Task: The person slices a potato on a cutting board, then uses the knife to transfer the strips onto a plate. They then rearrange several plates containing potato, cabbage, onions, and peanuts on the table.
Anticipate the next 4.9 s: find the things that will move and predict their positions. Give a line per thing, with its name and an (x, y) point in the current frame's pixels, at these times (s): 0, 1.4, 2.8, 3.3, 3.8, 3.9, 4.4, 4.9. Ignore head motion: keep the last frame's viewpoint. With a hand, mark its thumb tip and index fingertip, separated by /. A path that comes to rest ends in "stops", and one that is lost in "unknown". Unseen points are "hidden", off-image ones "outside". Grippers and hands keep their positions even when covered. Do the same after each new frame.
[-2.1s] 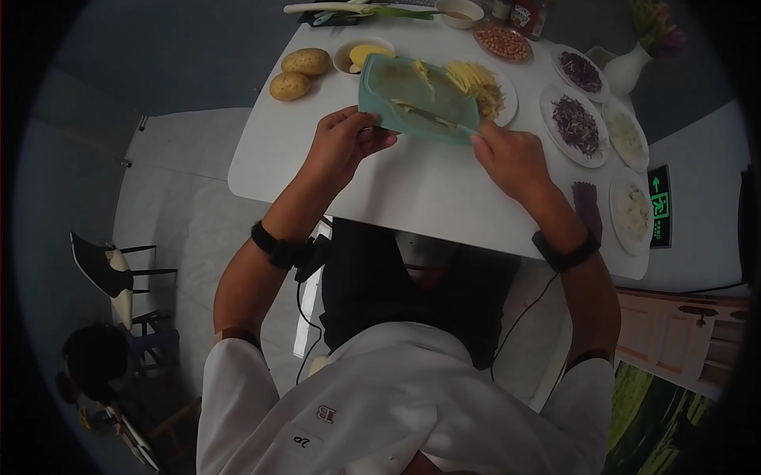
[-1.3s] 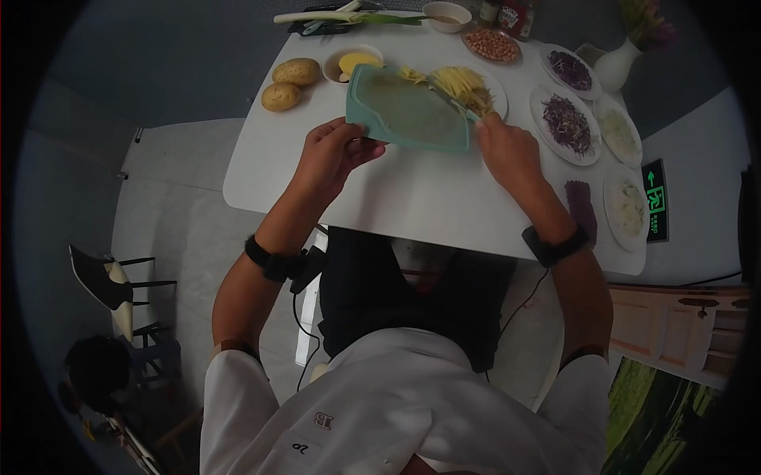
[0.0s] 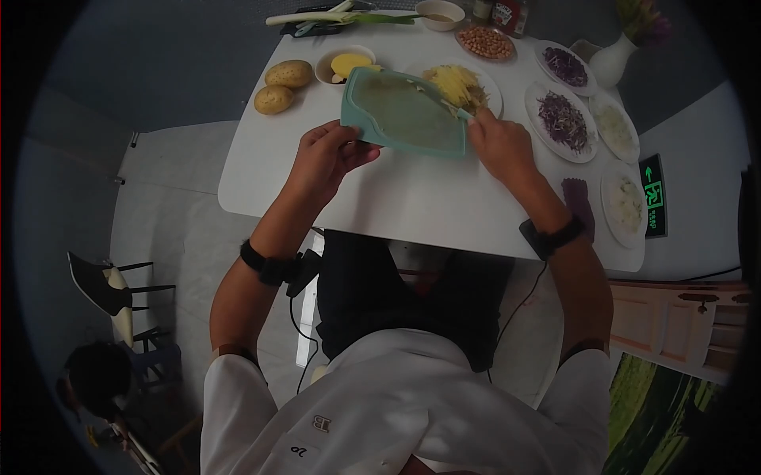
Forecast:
teal cutting board: (404, 113) (402, 116) (407, 124) (395, 133) (400, 169) (399, 168) (412, 177) (412, 177)
knife with teal handle: (447, 104) (421, 90) (465, 100) (465, 93) (462, 98) (462, 98) (461, 94) (465, 90)
left hand: (353, 127)/(365, 128) (351, 131)/(364, 132) (347, 142)/(359, 144) (335, 157)/(345, 159) (350, 189)/(360, 188) (349, 189)/(354, 191) (395, 150)/(421, 111) (434, 121)/(467, 86)
right hand: (469, 120)/(481, 124) (444, 104)/(457, 112) (484, 112)/(494, 119) (485, 107)/(492, 117) (479, 110)/(484, 120) (480, 110)/(484, 120) (477, 110)/(481, 117) (484, 107)/(483, 114)

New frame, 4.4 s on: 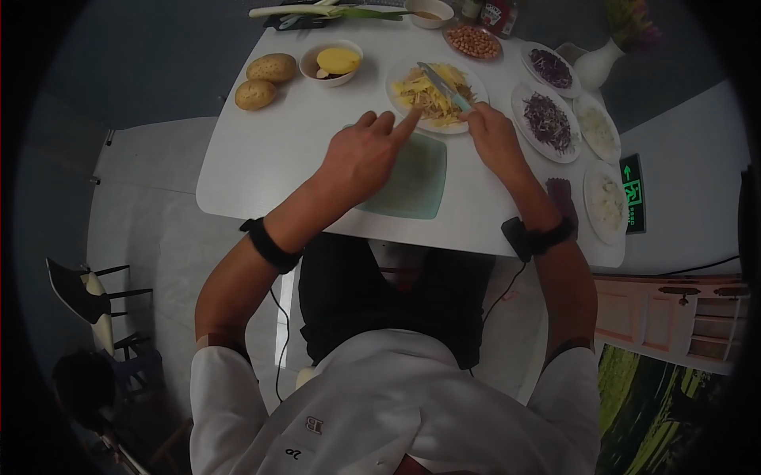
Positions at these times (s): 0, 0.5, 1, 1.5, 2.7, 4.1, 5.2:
knife with teal handle: (451, 94) (455, 90) (460, 92) (460, 93) (470, 96) (480, 104) (489, 92)
left hand: (384, 149)/(412, 110) (422, 120)/(458, 85) (418, 116)/(447, 83) (421, 108)/(432, 74) (404, 113)/(425, 83) (427, 113)/(456, 87) (425, 106)/(434, 88)
right hand: (467, 110)/(469, 117) (474, 108)/(472, 115) (475, 109)/(477, 117) (479, 114)/(479, 120) (487, 121)/(495, 108) (496, 131)/(504, 114) (502, 121)/(510, 110)

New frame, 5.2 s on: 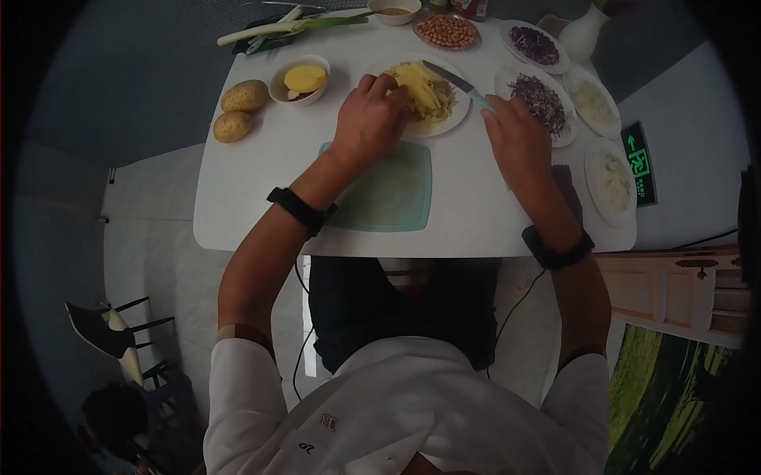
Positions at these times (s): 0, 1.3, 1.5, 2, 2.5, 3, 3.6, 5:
knife with teal handle: (464, 85) (448, 110) (436, 118) (443, 98) (439, 83) (466, 86) (468, 115) (430, 81)
left hand: (399, 112)/(405, 91) (387, 128)/(382, 112) (390, 132)/(383, 117) (369, 193)/(365, 161) (365, 206)/(362, 177) (365, 208)/(362, 181) (365, 207)/(360, 183) (366, 210)/(357, 185)
right hand: (482, 115)/(489, 101) (463, 129)/(468, 115) (455, 137)/(458, 120) (458, 119)/(463, 105) (455, 103)/(456, 84) (479, 107)/(482, 91) (482, 133)/(485, 116) (446, 96)/(447, 81)

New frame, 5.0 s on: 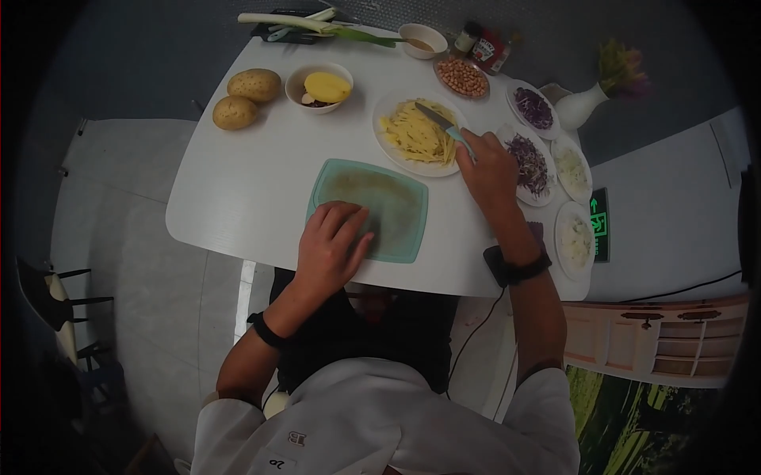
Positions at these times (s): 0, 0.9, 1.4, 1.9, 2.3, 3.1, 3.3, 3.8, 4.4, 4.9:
knife with teal handle: (449, 127) (413, 145) (419, 158) (452, 176) (490, 179) (474, 170) (465, 171) (486, 159) (481, 134) (460, 123)
right hand: (461, 145)/(465, 131) (429, 164)/(430, 146) (441, 178)/(434, 157) (471, 200)/(468, 180) (495, 200)/(502, 186) (480, 192)/(486, 177) (473, 193)/(478, 177) (492, 175)/(498, 163) (488, 135)/(489, 138) (476, 131)/(475, 131)

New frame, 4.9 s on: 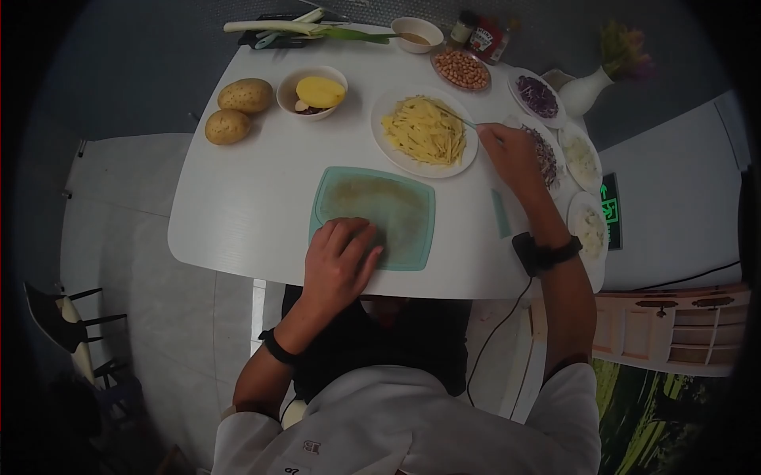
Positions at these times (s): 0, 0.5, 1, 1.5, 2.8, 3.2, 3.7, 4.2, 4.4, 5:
knife with teal handle: (463, 120) (450, 117) (463, 130) (496, 171) (428, 230) (391, 233) (417, 240) stops
left hand: (374, 250)/(371, 228) (374, 250)/(371, 230) (373, 251)/(369, 232) (373, 249)/(371, 233) (355, 246)/(352, 228) (328, 266)/(317, 244) (355, 280)/(339, 249) (307, 194)/(321, 180) (333, 166)/(340, 156) (368, 165)/(378, 156)
right hand: (480, 128)/(480, 126) (466, 123)/(467, 118) (485, 149)/(484, 132) (514, 181)/(513, 171) (451, 246)/(452, 230) (429, 232)/(431, 217) (466, 159)/(464, 165) (465, 148)/(464, 148) (468, 143)/(467, 143) (477, 177)/(471, 168)

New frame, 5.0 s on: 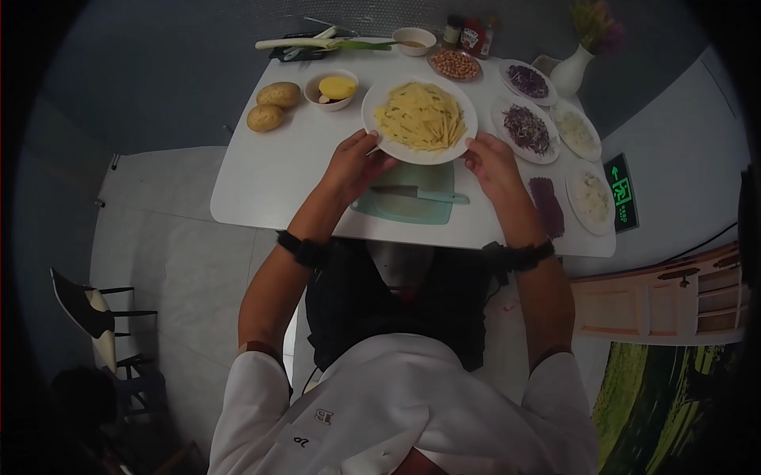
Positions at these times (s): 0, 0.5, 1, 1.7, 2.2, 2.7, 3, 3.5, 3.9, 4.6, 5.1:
knife with teal handle: (419, 192) (419, 192) (428, 192) (437, 189) (471, 163) (470, 158) (444, 185) (467, 168) (455, 173) (450, 133) (433, 164)
white plate of potato strips: (419, 118) (408, 137) (387, 137) (390, 139) (387, 146) (388, 148) (391, 150) (392, 149) (393, 151) (401, 160) (402, 160)
left hand: (374, 130)/(384, 128) (366, 161)/(376, 143) (341, 161)/(351, 142) (343, 165)/(353, 144) (341, 169)/(350, 150) (341, 170)/(350, 153) (344, 171)/(355, 154) (343, 170)/(355, 153) (346, 172)/(359, 155) (352, 180)/(364, 162) (354, 180)/(367, 159)
right hand: (466, 139)/(462, 133) (454, 164)/(450, 158) (455, 203)/(443, 191) (453, 196)/(453, 194) (487, 177)/(491, 183) (485, 167)/(492, 169) (466, 185)/(479, 178) (488, 167)/(501, 166) (473, 170)/(491, 168) (464, 134)/(480, 138) (450, 159)/(470, 157)

